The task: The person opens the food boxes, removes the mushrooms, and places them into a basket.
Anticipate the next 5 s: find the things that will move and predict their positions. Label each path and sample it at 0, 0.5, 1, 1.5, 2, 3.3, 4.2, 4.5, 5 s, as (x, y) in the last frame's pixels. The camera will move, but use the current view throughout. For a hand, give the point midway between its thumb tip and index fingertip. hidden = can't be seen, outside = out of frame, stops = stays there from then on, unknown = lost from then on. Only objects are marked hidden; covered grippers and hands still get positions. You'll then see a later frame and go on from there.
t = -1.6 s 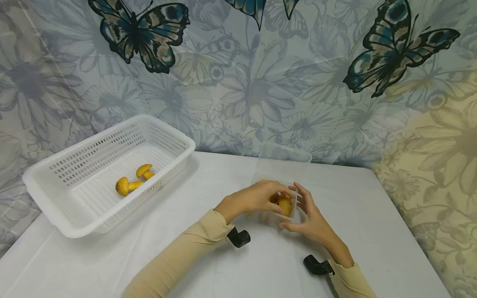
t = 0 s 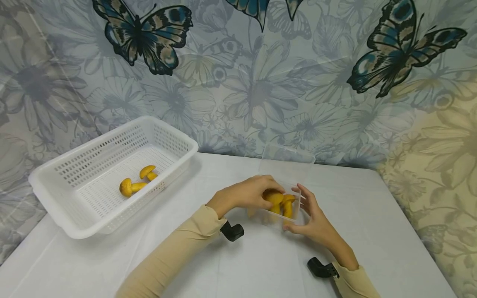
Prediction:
yellow mushroom: (274, 199) (268, 195) (262, 189) (244, 181) (227, 171) (172, 152) (150, 151) (149, 154) (155, 161)
left hand: (284, 200) (275, 193) (270, 189) (252, 180) (235, 170) (180, 150) (157, 150) (158, 153) (164, 161)

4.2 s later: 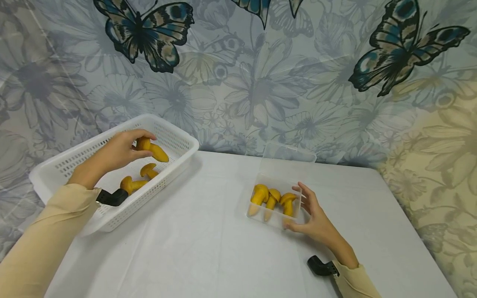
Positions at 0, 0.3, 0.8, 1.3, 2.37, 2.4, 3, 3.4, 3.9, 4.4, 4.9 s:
yellow mushroom: (151, 149) (150, 152) (156, 159) (159, 163) (169, 154) stops
left hand: (158, 148) (159, 151) (164, 160) (165, 161) (175, 147) (176, 147) (205, 153) (223, 161) (245, 170) (264, 182) (280, 190)

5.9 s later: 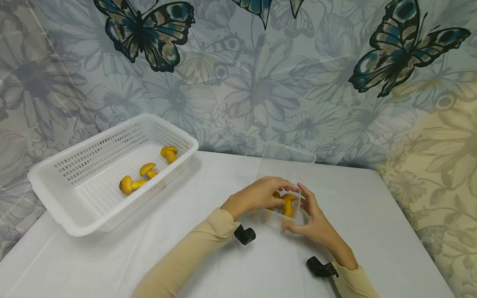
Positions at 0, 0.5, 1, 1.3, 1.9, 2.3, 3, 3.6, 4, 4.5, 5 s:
yellow mushroom: (288, 207) (288, 207) (288, 206) (288, 205) (285, 204) (283, 202) (270, 193) (245, 187) (225, 183) (198, 179) (170, 180)
left hand: (298, 197) (297, 201) (297, 203) (297, 205) (297, 206) (297, 203) (279, 189) (253, 185) (233, 181) (203, 179) (171, 180)

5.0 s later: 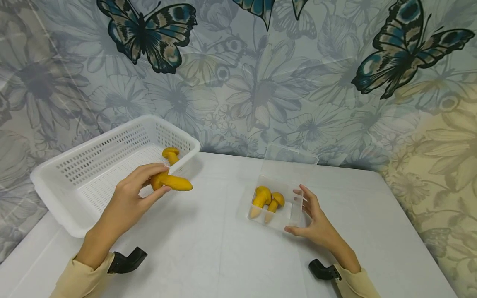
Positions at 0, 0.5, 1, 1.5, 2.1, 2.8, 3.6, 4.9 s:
yellow mushroom: (171, 182) (142, 180) (123, 177) (120, 190) (116, 195) (102, 212) stops
left hand: (173, 181) (142, 180) (123, 176) (129, 190) (129, 195) (132, 191) (138, 191) (196, 187)

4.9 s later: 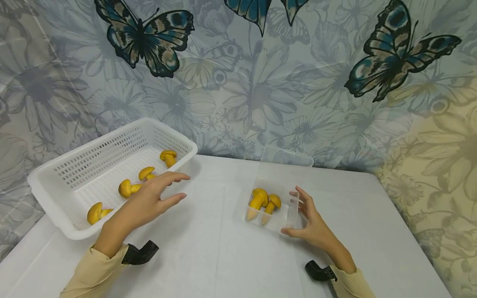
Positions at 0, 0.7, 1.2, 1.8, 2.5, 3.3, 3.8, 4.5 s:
left hand: (193, 188) (230, 185) (258, 188) (280, 195) (289, 201) (288, 206) (284, 205) (288, 204)

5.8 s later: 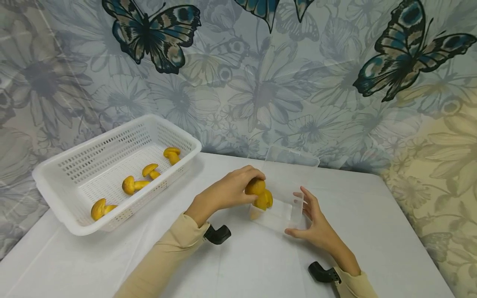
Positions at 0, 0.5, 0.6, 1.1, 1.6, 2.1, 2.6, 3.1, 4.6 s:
yellow mushroom: (258, 191) (243, 185) (238, 183) (218, 179) (189, 170) (166, 158) (158, 161) (157, 168) (155, 174)
left hand: (266, 189) (250, 182) (246, 180) (224, 176) (193, 167) (169, 156) (163, 160) (164, 167) (199, 172)

